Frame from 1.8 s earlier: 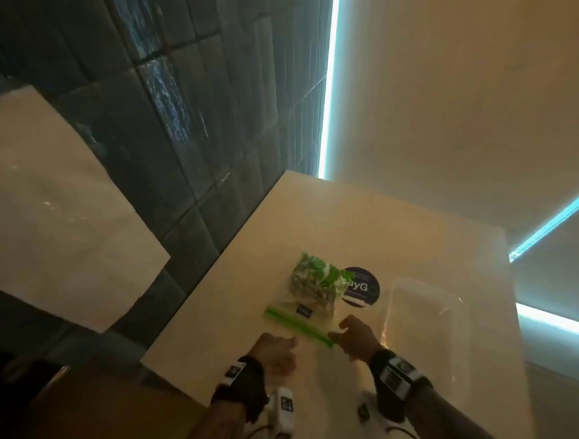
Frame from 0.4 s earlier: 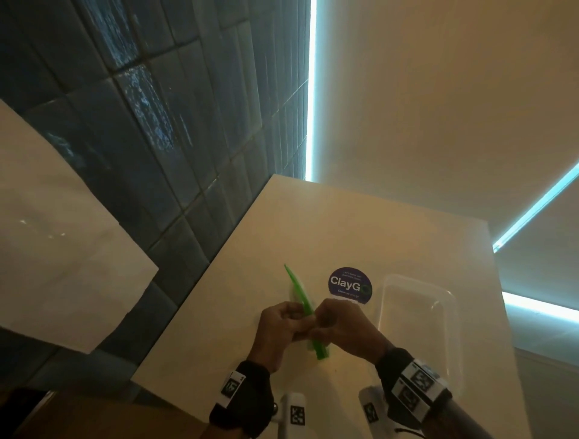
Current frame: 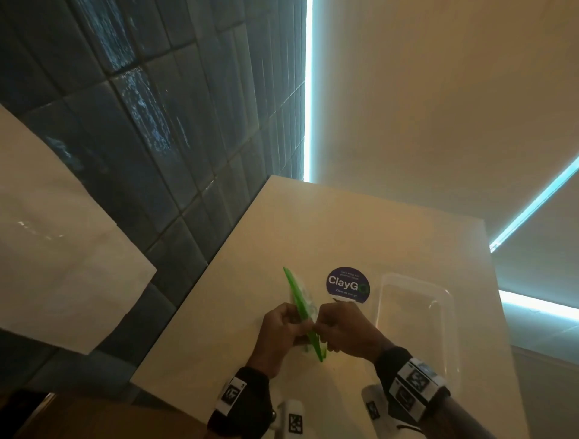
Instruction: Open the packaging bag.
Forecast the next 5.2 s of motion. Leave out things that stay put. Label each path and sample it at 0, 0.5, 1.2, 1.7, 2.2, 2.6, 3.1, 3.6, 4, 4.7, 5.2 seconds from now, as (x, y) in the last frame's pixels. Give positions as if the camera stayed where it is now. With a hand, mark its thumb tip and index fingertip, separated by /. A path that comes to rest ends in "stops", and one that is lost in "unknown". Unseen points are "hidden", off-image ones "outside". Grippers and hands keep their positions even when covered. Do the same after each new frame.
clear zip bag with green print: (306, 313) (303, 309) (309, 320) (315, 320) (315, 320) (308, 320) (311, 301) (313, 285) (321, 282) (319, 310) (320, 281)
left hand: (310, 321)/(308, 313) (315, 318)/(309, 310) (315, 328)/(315, 317) (316, 319)/(311, 315) (294, 322)/(290, 328) (300, 301)/(284, 288) (281, 298)/(273, 291) (327, 319)/(328, 290) (329, 312)/(331, 300) (347, 335)/(334, 314) (328, 309)/(325, 295)
right hand: (313, 323)/(315, 330) (302, 325)/(311, 329) (316, 320)/(321, 328) (319, 316)/(330, 326) (329, 298)/(336, 312) (317, 303)/(319, 310) (335, 272)/(339, 282) (329, 275)/(326, 279) (338, 282)/(334, 288) (336, 293)/(338, 296) (342, 286)/(339, 284)

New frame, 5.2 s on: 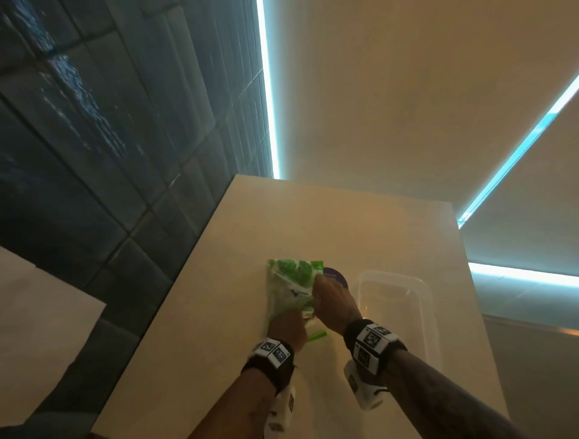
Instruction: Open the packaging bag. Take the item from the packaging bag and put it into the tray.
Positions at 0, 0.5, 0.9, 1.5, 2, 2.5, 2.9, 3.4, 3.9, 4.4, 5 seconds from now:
tea bag with green tag: hidden (295, 352) (292, 358) (300, 336) (302, 322) (298, 324) (304, 329) (306, 327) (306, 320) (310, 314) (329, 318)
left hand: (306, 317)/(302, 301) (305, 330)/(307, 314) (286, 365)/(291, 362) (311, 340)/(313, 329) (309, 326)/(308, 324) (300, 315)/(299, 320) (289, 312)/(289, 315) (287, 311)/(288, 311) (303, 309)/(300, 311) (308, 312)/(301, 301) (270, 357)/(272, 360)
right hand: (317, 294)/(315, 292) (325, 317)/(328, 310) (298, 361)/(306, 363) (311, 335)/(311, 334) (309, 320)/(308, 312) (312, 347)/(305, 341) (317, 325)/(318, 325) (318, 327)/(316, 314) (308, 324)/(311, 321) (318, 308)/(316, 309) (333, 310)/(330, 313)

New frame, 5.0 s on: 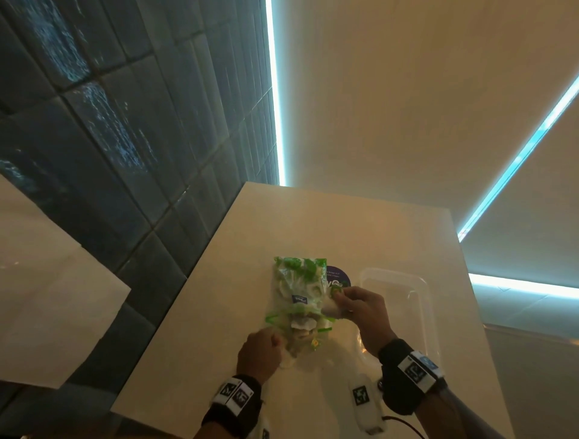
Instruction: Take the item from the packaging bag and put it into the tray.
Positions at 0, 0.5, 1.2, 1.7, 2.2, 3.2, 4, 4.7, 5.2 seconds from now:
tea bag with green tag: (333, 303) (335, 309) (318, 320) (320, 311) (324, 311) (354, 293) (371, 279) stops
left hand: (278, 343)/(280, 346) (294, 353)/(287, 348) (307, 302)/(308, 303) (313, 305)/(312, 298) (321, 305)/(319, 299) (330, 302)/(329, 294) (304, 339)/(312, 330) (305, 338)/(315, 330) (313, 328)/(314, 326)
right hand: (336, 296)/(333, 299) (337, 301)/(334, 305) (320, 312)/(319, 314) (323, 302)/(324, 306) (328, 302)/(329, 301) (358, 295)/(357, 297) (369, 279)/(372, 280) (377, 283)/(377, 274) (341, 341)/(337, 341)

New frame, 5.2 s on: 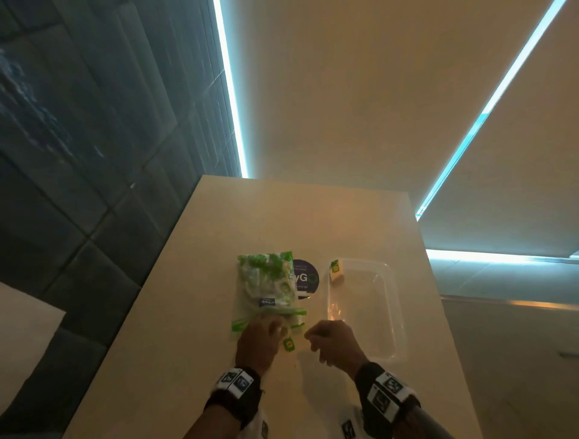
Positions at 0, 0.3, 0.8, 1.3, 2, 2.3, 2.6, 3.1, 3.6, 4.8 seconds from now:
tea bag with green tag: (281, 327) (277, 330) (275, 330) (290, 324) (296, 317) (301, 320) (309, 308) (303, 317) (286, 316) (289, 315)
tea bag with green tag: hidden hidden hidden hidden (280, 321) (282, 317) (279, 321) (256, 319) (270, 318) (273, 312)
left hand: (283, 328)/(283, 325) (268, 334)/(276, 320) (264, 350)/(271, 326) (284, 325)/(282, 320) (282, 330)/(279, 309) (288, 325)/(284, 315) (288, 329)/(285, 320) (252, 308)/(252, 310) (267, 308)/(265, 317) (274, 311)/(264, 308)
right hand: (312, 338)/(308, 338) (296, 338)/(294, 340) (280, 324)/(275, 315) (282, 309)/(277, 322) (289, 306)/(292, 312) (293, 310)/(296, 313) (304, 295)/(303, 297) (301, 303)/(298, 309) (287, 306)/(289, 300) (290, 301)/(285, 301)

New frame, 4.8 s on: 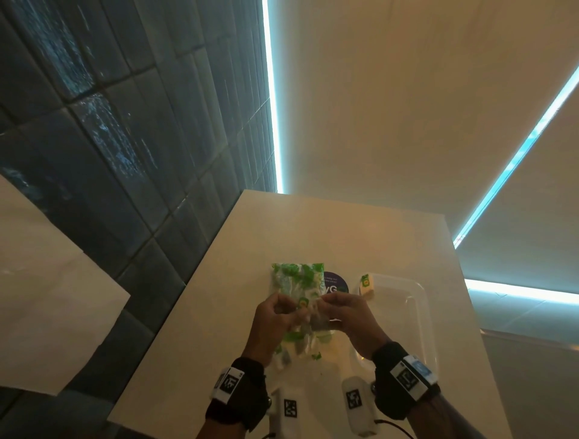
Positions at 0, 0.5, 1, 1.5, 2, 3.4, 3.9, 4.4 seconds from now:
tea bag with green tag: (319, 318) (318, 309) (309, 310) (316, 298) (314, 313) (308, 308) (306, 303) (307, 300)
tea bag with green tag: (304, 313) (304, 315) (299, 319) (311, 345) (296, 324) (302, 312) (300, 306) (302, 304)
left hand: (306, 312)/(296, 308) (308, 313)/(304, 303) (295, 319)/(301, 301) (308, 331)/(314, 324) (295, 312)/(294, 306) (302, 294)/(299, 294) (300, 299)/(295, 294) (304, 297)/(300, 292)
right hand: (321, 304)/(316, 304) (321, 298)/(318, 297) (317, 300)/(313, 299) (325, 292)/(320, 290) (320, 301)/(315, 300) (314, 298)/(311, 299) stops

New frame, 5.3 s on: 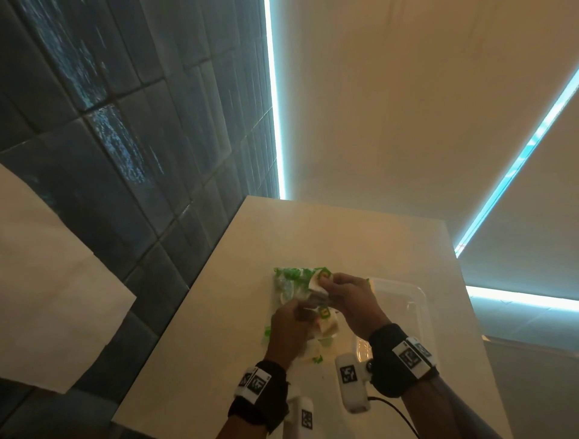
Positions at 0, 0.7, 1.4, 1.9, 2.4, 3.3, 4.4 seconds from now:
tea bag with green tag: (318, 282) (328, 294) (331, 298) (325, 292) (321, 296) (319, 287) (331, 303)
tea bag with green tag: (326, 322) (315, 311) (296, 301) (302, 305) (311, 296) (309, 298) (326, 306)
left hand: (315, 318)/(319, 310) (312, 299)/(318, 301) (286, 288)/(291, 294) (299, 285)/(307, 299) (301, 277)/(303, 283) (311, 295)/(308, 295) (325, 304)/(320, 305)
right hand: (321, 281)/(319, 288) (330, 288)/(324, 290) (329, 292)/(326, 293) (326, 285)/(325, 290) (317, 290)/(316, 297) (323, 280)/(317, 287) (333, 304)/(326, 304)

